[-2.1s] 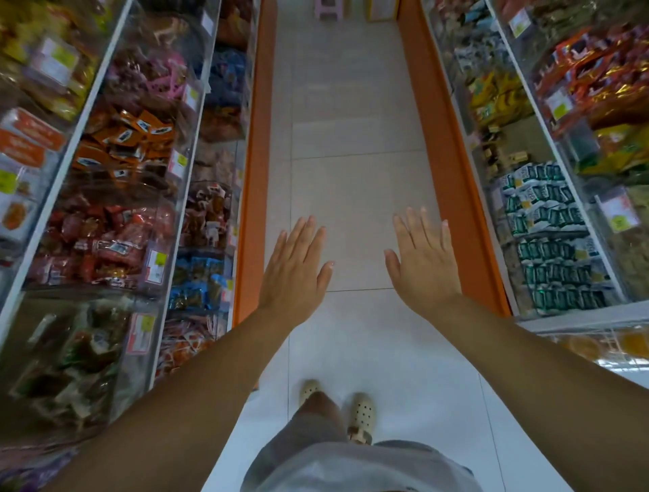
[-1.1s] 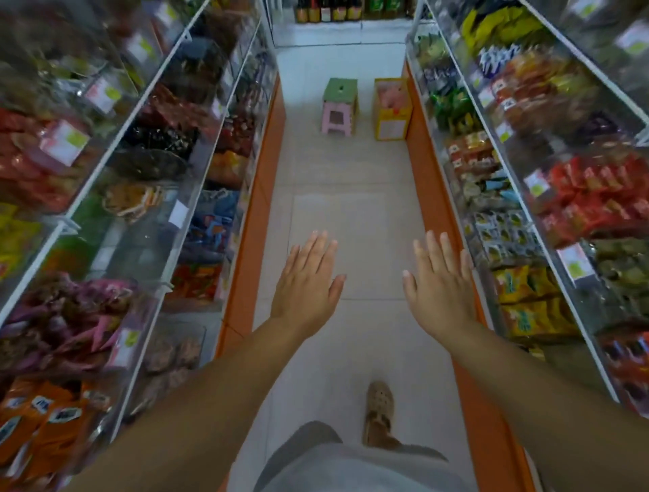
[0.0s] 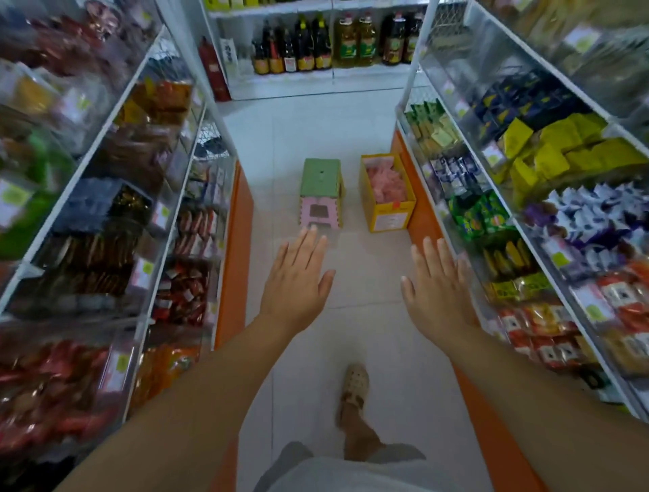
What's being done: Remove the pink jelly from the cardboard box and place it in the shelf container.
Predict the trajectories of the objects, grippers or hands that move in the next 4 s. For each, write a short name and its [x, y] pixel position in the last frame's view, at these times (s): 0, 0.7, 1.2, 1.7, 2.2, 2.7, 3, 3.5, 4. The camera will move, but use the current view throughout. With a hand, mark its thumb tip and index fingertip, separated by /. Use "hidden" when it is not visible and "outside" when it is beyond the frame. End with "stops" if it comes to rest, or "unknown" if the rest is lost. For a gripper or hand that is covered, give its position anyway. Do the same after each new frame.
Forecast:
left hand: [330, 269]/[320, 239] [313, 104]/[312, 98] [350, 65]/[356, 61] [380, 71]/[390, 70] [384, 99]/[393, 104] [378, 148]/[384, 152] [372, 156]/[383, 158] [372, 162]/[383, 162] [379, 180]/[395, 177]
right hand: [406, 277]/[417, 255] [363, 110]/[376, 109] [389, 109]/[403, 106] [405, 88]/[418, 93] [390, 117]/[402, 121] [382, 164]/[395, 170] [377, 166]/[387, 171] [379, 169]/[390, 175] [379, 184]/[394, 180]

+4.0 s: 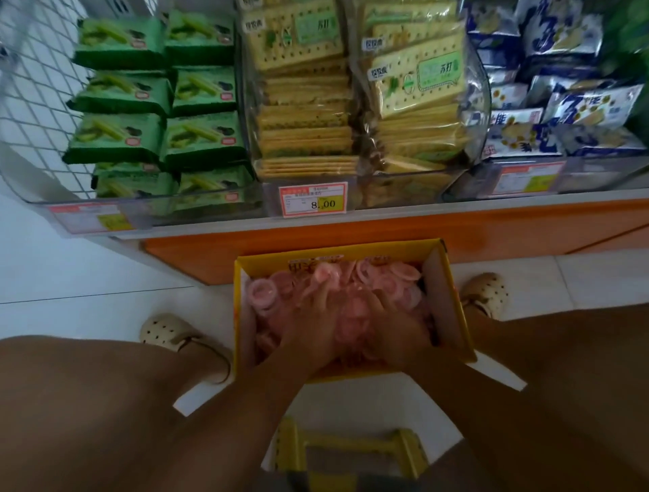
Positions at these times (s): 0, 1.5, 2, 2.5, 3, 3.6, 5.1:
left hand: [353, 333]/[345, 284] [31, 189]/outside unknown
right hand: [367, 336]/[358, 286] [41, 136]/outside unknown

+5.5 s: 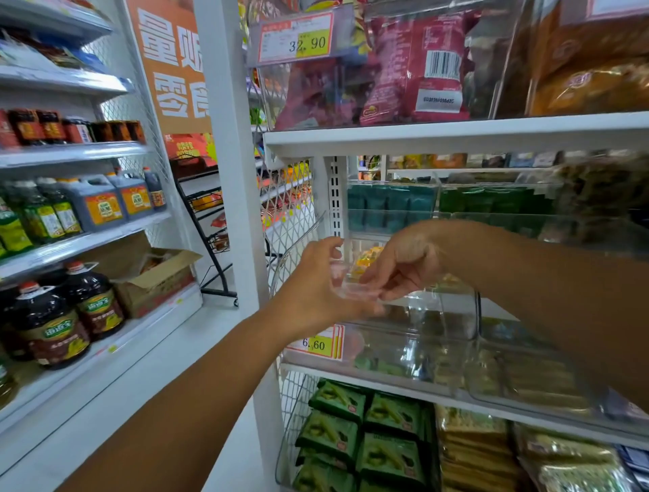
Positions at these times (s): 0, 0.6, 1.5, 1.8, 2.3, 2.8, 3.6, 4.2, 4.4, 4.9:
pink jelly cup: [359, 290] [387, 351] stops
pink jelly cup: hidden [340, 288] [432, 357] stops
left hand: [379, 308]/[347, 238] [346, 311]/[353, 277] [337, 319]/[346, 307] [340, 318]/[341, 285] outside outside outside outside outside outside
right hand: [378, 295]/[363, 292] [395, 339]/[380, 336] [431, 339]/[418, 335] [399, 298]/[379, 284] outside outside outside outside outside outside

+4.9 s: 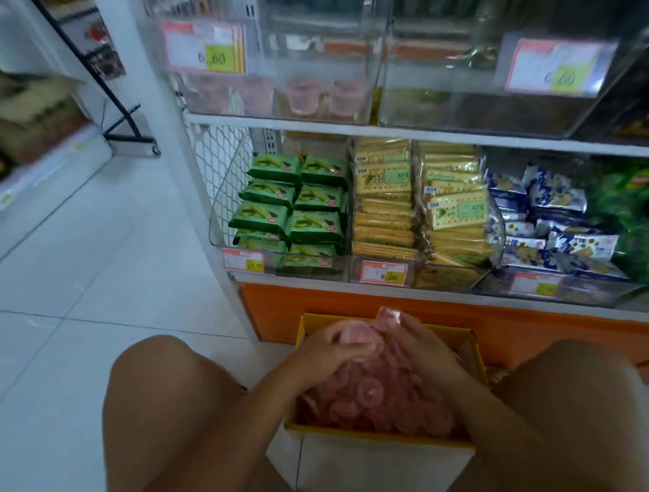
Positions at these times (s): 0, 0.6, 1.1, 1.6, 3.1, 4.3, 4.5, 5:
pink jelly cup: [387, 320] [366, 158] [250, 6] [233, 68] [229, 65] hidden hidden hidden
pink jelly cup: hidden [377, 202] outside [269, 55] [266, 66] [257, 35] stops
pink jelly cup: [360, 339] [309, 190] [182, 54] [169, 55] [158, 36] [312, 60] [311, 83] [296, 43]
left hand: [373, 344]/[371, 326] [336, 200]/[331, 155] [205, 66]/[202, 2] [192, 73]/outside [181, 45]/[183, 6] outside [231, 5]/outside outside
right hand: [387, 315]/[380, 306] [362, 156]/[357, 127] [241, 3]/[255, 13] [238, 67]/[238, 75] [242, 63]/[249, 70] [319, 50]/[311, 52] [321, 73]/[313, 75] outside

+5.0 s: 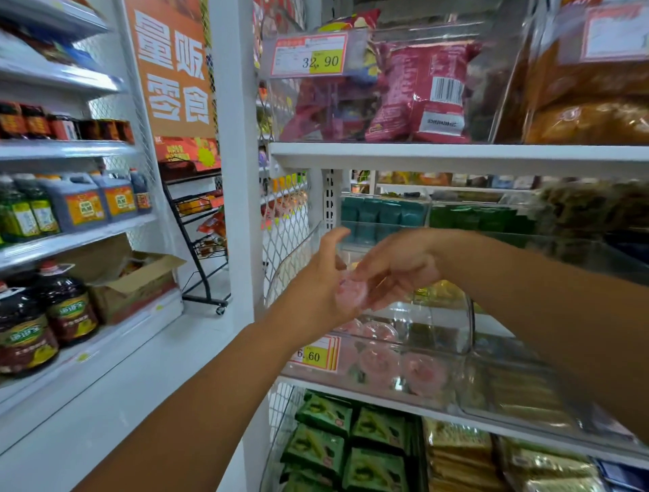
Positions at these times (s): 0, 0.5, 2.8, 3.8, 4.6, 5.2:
pink jelly cup: [351, 293] [421, 336] hidden hidden [419, 339] [419, 339]
pink jelly cup: hidden hidden hidden outside [333, 282] [318, 300]
pink jelly cup: hidden hidden hidden outside [381, 282] [349, 295]
pink jelly cup: hidden hidden hidden outside [272, 321] [273, 318]
left hand: [368, 301]/[348, 225] [351, 303]/[363, 295] outside outside [291, 317]/[295, 280] [277, 316]/[292, 300]
right hand: [350, 282]/[349, 291] [427, 333]/[414, 323] outside outside [356, 256]/[349, 263] [331, 297]/[336, 296]

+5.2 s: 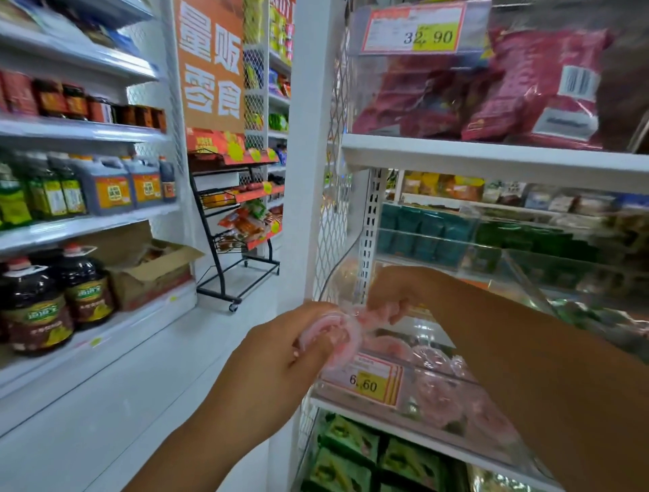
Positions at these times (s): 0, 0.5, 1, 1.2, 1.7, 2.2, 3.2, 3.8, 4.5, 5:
pink jelly cup: [391, 311] [402, 325] [396, 329] [403, 329] [403, 329] [403, 329] [403, 329] [403, 329] hidden hidden
pink jelly cup: [331, 338] [329, 339] [339, 335] [353, 319] [422, 309] [431, 335] [444, 336] [444, 336] hidden hidden
pink jelly cup: hidden hidden hidden hidden hidden [362, 312] [472, 327] [466, 344] hidden hidden
left hand: [331, 334]/[352, 318] [335, 331]/[353, 320] [339, 327]/[360, 315] [355, 307]/[355, 276] [390, 313]/[365, 278] [374, 315]/[384, 269] [427, 323]/[423, 276] [421, 325]/[420, 276] outside outside
right hand: [371, 312]/[375, 311] [407, 326]/[405, 321] [377, 320]/[374, 312] [382, 296]/[368, 289] [425, 296]/[421, 293] [438, 335]/[435, 331] [477, 314]/[471, 309] [473, 326]/[452, 318] outside outside

